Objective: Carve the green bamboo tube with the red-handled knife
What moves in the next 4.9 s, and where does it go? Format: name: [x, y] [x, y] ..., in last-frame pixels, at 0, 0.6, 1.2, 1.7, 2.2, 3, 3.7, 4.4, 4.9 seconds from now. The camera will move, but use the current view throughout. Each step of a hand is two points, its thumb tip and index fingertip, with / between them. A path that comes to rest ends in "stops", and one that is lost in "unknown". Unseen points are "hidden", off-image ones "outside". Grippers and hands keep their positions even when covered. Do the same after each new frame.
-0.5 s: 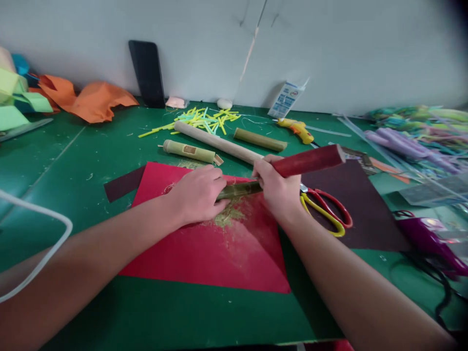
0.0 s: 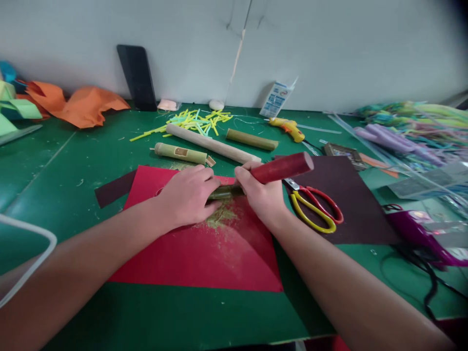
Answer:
red-handled carving knife: [276, 170] [267, 173] [266, 171] [265, 170] [258, 170] [261, 167] [261, 168] [266, 169] [264, 171]
right hand: [237, 169]/[242, 182] [229, 171]/[236, 183] [230, 170]/[236, 182] [229, 171]/[236, 183] [229, 177]/[237, 189] [228, 172]/[235, 184] [228, 169]/[235, 181] stops

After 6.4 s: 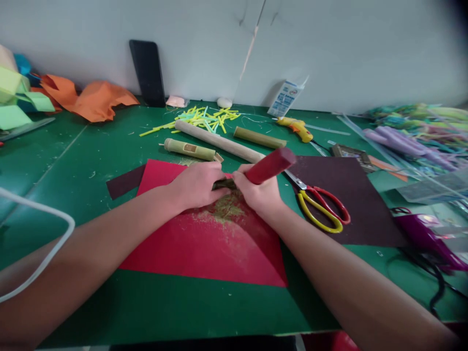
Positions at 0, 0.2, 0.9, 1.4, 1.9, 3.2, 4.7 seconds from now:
red-handled carving knife: [267, 169] [273, 163] [289, 163] [257, 197] [202, 149] [200, 179] [198, 182]
dark green bamboo tube: [222, 184] [223, 182] [225, 185] [226, 186] [227, 187] [219, 199] [219, 197]
left hand: [228, 188]/[221, 186] [227, 188]/[222, 185] [226, 190]/[223, 184] [261, 208]/[263, 174] [215, 155]/[215, 148] [218, 182]/[227, 184] [222, 179]/[227, 184]
right hand: [236, 169]/[243, 184] [238, 163]/[241, 177] [245, 163]/[249, 180] [231, 187]/[242, 192] [234, 191]/[236, 175] [231, 200]/[228, 188] [227, 201]/[228, 189]

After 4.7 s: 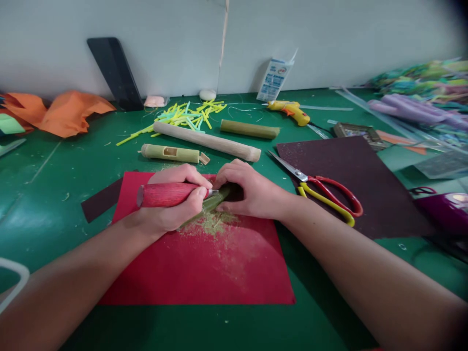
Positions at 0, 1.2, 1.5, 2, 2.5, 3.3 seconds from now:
red-handled carving knife: [174, 195] [150, 206] [168, 197] [174, 195] [176, 192] [168, 198]
left hand: [202, 186]/[209, 191] [184, 188]/[191, 197] [201, 184]/[204, 190] [203, 184]/[208, 191] [209, 185]/[212, 194] [204, 186]/[206, 199]

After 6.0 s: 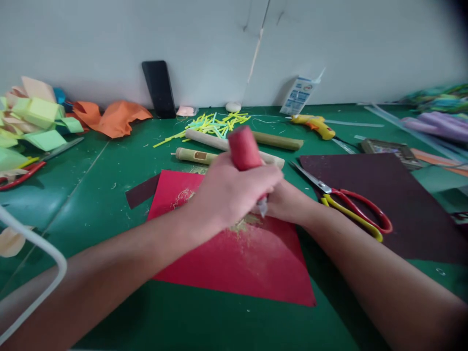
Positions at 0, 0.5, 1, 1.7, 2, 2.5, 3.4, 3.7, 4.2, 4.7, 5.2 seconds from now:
red-handled carving knife: [249, 164] [212, 172] [210, 179] [208, 184] [210, 193] [200, 198] [195, 200] [207, 192] [210, 192] [207, 197] [200, 199]
left hand: [276, 176]/[266, 187] [236, 156]/[232, 176] [236, 169]/[234, 184] [235, 178]/[237, 189] [239, 187]/[241, 198] [230, 190]/[233, 201] [224, 188]/[226, 198] [236, 184]/[235, 193] [240, 186]/[239, 194] [237, 189]/[239, 200] [230, 190]/[233, 199]

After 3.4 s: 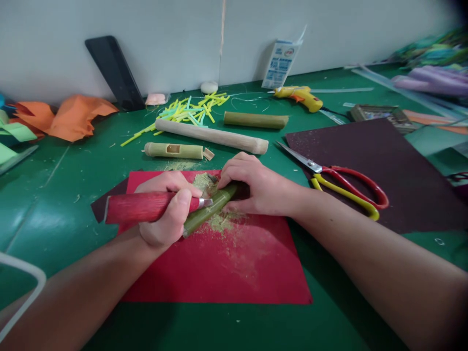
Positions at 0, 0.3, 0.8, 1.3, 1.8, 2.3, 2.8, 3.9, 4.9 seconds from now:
red-handled carving knife: [155, 207] [170, 194] [174, 194] [172, 201] [164, 204] [174, 201] [173, 213] [164, 214] [174, 213]
dark green bamboo tube: [211, 208] [210, 207] [211, 208] [212, 208] [212, 207] [213, 206] [221, 200] [216, 202] [221, 199]
left hand: [190, 186]/[198, 197] [203, 179]/[208, 189] [209, 181]/[212, 190] [208, 185]/[212, 197] [200, 187]/[206, 196] [211, 188]/[218, 195] [212, 195]/[216, 206] [206, 195]/[209, 200] [215, 195]/[220, 208]

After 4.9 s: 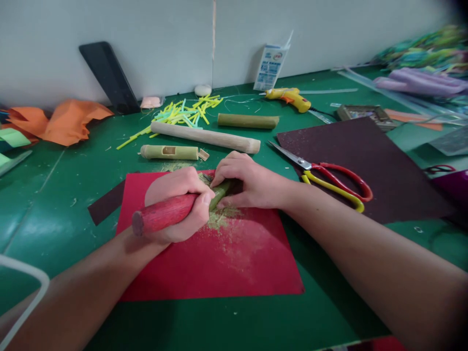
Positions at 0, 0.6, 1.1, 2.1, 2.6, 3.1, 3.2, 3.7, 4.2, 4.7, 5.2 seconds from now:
red-handled carving knife: [170, 212] [151, 220] [159, 216] [176, 208] [154, 227] [148, 206] [146, 202] [151, 184] [152, 176] [147, 170] [150, 171]
dark green bamboo tube: [216, 198] [211, 201] [213, 200] [220, 194] [211, 201] [208, 206] [207, 207] [208, 193] stops
left hand: [210, 193]/[215, 205] [192, 198]/[197, 209] unknown
right hand: [216, 208]/[214, 192] [217, 207]/[214, 191] [217, 206]/[213, 190] [217, 205]/[215, 191] [217, 208]/[214, 191] [218, 206]/[216, 189] [219, 206]/[217, 190] [221, 196]/[221, 186] [225, 199]/[214, 186] [219, 200]/[217, 191] [216, 202]/[215, 192]

